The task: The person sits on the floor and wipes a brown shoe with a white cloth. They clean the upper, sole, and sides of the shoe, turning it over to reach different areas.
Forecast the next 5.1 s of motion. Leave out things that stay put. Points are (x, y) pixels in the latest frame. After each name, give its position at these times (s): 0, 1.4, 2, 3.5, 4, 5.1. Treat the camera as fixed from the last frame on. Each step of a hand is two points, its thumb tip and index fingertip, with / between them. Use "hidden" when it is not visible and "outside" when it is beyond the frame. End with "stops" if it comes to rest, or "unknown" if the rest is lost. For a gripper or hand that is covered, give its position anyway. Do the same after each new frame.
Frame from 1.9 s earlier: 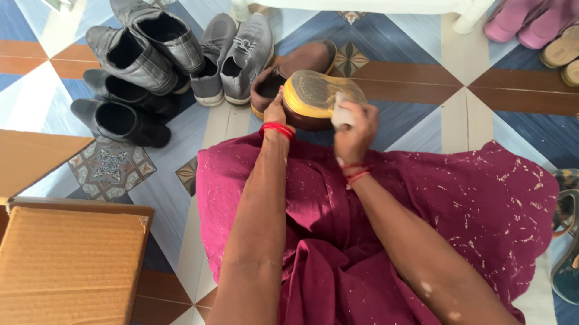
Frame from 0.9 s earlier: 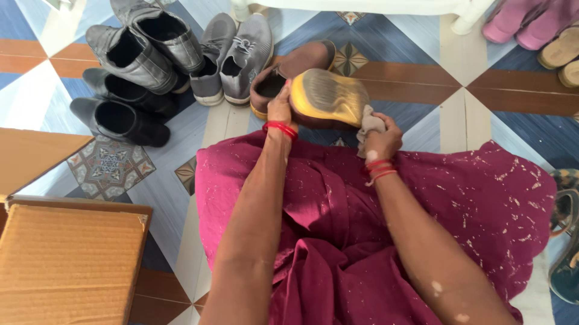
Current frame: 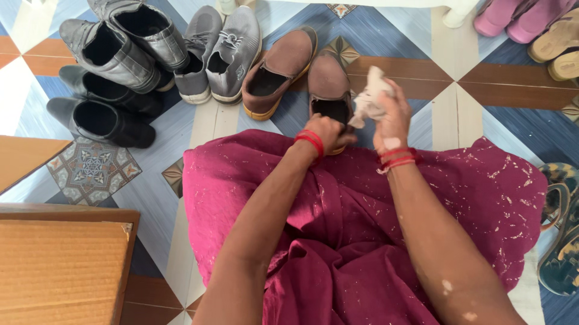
brown slip-on shoe with yellow sole: (329, 97) (330, 97) (330, 97) (332, 95) (340, 108) (342, 109)
white cloth: (371, 95) (325, 118) (325, 118) (323, 113) (352, 90) (334, 92)
left hand: (352, 142)/(335, 136) (313, 118)/(308, 111) (311, 117)/(310, 111) (312, 117)/(312, 110) (322, 116)/(317, 107) (323, 109)/(323, 88)
right hand: (383, 96)/(384, 80) (334, 120)/(321, 119) (334, 118)/(324, 110) (330, 110)/(322, 103) (368, 85)/(360, 68) (341, 96)/(330, 86)

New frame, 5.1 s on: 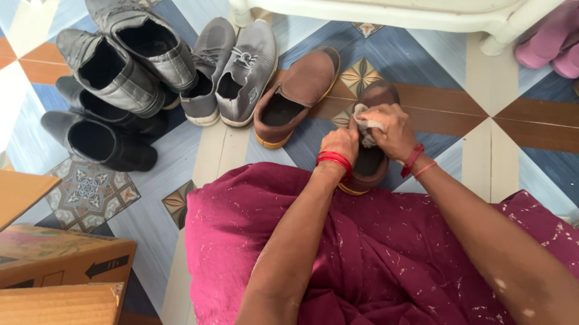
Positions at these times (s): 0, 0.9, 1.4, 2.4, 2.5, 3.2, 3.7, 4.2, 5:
white cloth: (365, 124) (347, 110) (370, 90) (397, 141) (405, 133) (388, 97) (387, 96) (393, 112) (394, 108)
right hand: (373, 128)/(361, 118) (357, 112)/(344, 108) (378, 95)/(369, 86) (405, 132)/(408, 128) (412, 128)/(413, 115) (393, 94)/(388, 79) (392, 94)/(387, 81) (399, 112)/(398, 99) (398, 109)/(400, 95)

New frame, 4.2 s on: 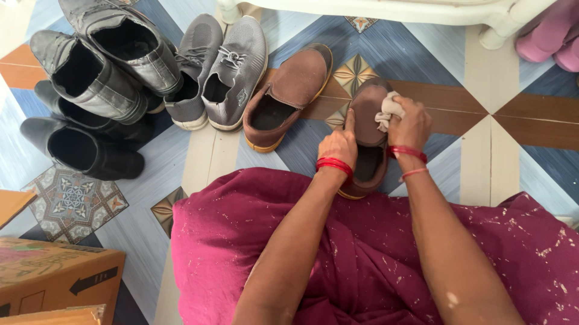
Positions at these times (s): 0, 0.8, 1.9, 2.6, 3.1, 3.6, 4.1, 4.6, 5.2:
brown slip-on shoe with yellow sole: (368, 135) (370, 137) (366, 131) (363, 125) (361, 128) (361, 132) (364, 131) (369, 134) (367, 137)
white cloth: (389, 110) (390, 105) (387, 151) (395, 102) (367, 132) (368, 112) (367, 106) (373, 136) (365, 122)
left hand: (345, 141)/(347, 107) (346, 138)/(349, 106) (345, 135)/(340, 105) (374, 131)/(371, 140) (350, 117)/(358, 115) (344, 114)/(359, 110) (342, 112)/(367, 110) (340, 112)/(373, 111) (340, 114)/(368, 108)
right hand: (396, 109)/(395, 96) (394, 107)/(396, 92) (391, 155)/(391, 138) (405, 105)/(401, 85) (376, 133)/(364, 122) (376, 112)/(364, 103) (378, 103)/(366, 96) (377, 133)/(368, 123) (372, 117)/(361, 110)

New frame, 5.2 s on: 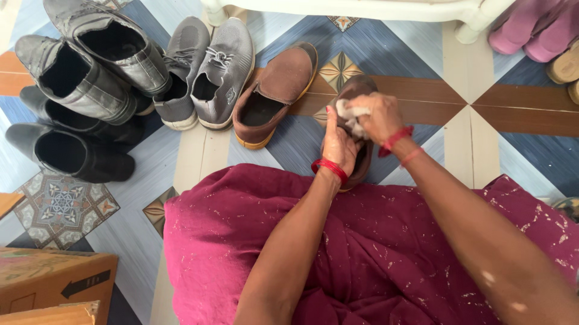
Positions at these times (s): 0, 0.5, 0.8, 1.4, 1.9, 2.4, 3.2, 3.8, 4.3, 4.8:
white cloth: (351, 116) (352, 101) (352, 117) (352, 100) (355, 119) (350, 122) (352, 117) (354, 102) (359, 114) (368, 120)
right hand: (358, 111)/(347, 105) (359, 97)/(351, 92) (360, 112)/(349, 106) (358, 91)/(352, 88) (363, 112)/(352, 106) (357, 117)/(346, 112) (362, 115)/(350, 107) (363, 96)/(353, 92) (371, 111)/(359, 105) (375, 116)/(367, 108)

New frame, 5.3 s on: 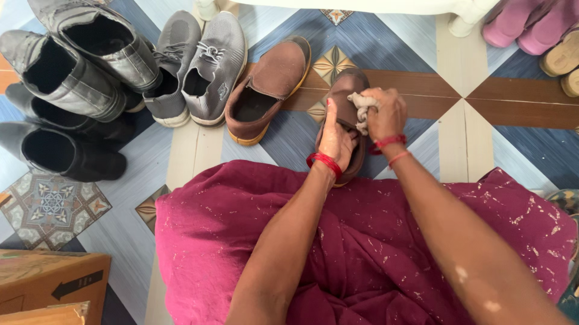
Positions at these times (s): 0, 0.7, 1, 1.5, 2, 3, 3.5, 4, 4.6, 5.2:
white cloth: (363, 109) (363, 130) (360, 117) (362, 129) (363, 139) (363, 139) (363, 117) (363, 117) (362, 141) (364, 127)
right hand: (371, 105)/(363, 95) (371, 126)/(364, 113) (371, 113)/(362, 101) (371, 126)/(364, 113) (372, 140)/(365, 125) (372, 138)/(365, 125) (371, 117)/(363, 104) (370, 116)/(364, 103) (370, 143)/(361, 127) (374, 132)/(368, 115)

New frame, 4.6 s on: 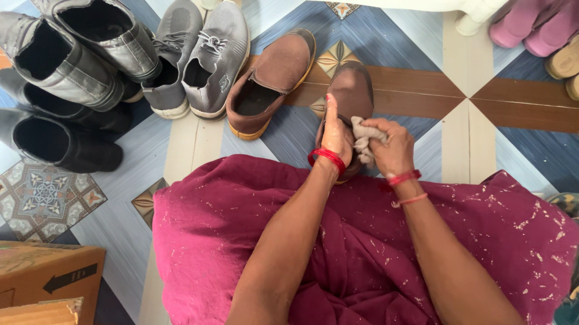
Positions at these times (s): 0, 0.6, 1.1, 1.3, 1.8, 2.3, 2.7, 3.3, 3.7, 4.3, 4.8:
brown slip-on shoe with yellow sole: (346, 116) (348, 116) (345, 113) (347, 114) (360, 112) (354, 113) (353, 108) (351, 106) (351, 116) (350, 113) (351, 109)
white cloth: (365, 138) (367, 124) (373, 160) (379, 152) (373, 155) (352, 126) (350, 154) (352, 149) (362, 107) (357, 128) (352, 131)
left hand: (326, 96)/(350, 98) (327, 95)/(349, 92) (366, 113)/(351, 126) (359, 147)/(351, 148) (359, 159)/(364, 142) (350, 144)/(340, 142) (343, 142)/(340, 135) (341, 139)/(333, 131) (348, 141)/(336, 130) (349, 140)/(333, 126) (348, 140)/(338, 133)
right hand: (373, 140)/(365, 124) (377, 129)/(372, 112) (376, 159)/(371, 143) (382, 153)/(383, 136) (387, 166)/(384, 146) (365, 127)/(350, 114) (364, 159)/(352, 145) (363, 154)/(352, 137) (377, 110)/(360, 95) (371, 130)/(356, 117) (365, 141)/(348, 127)

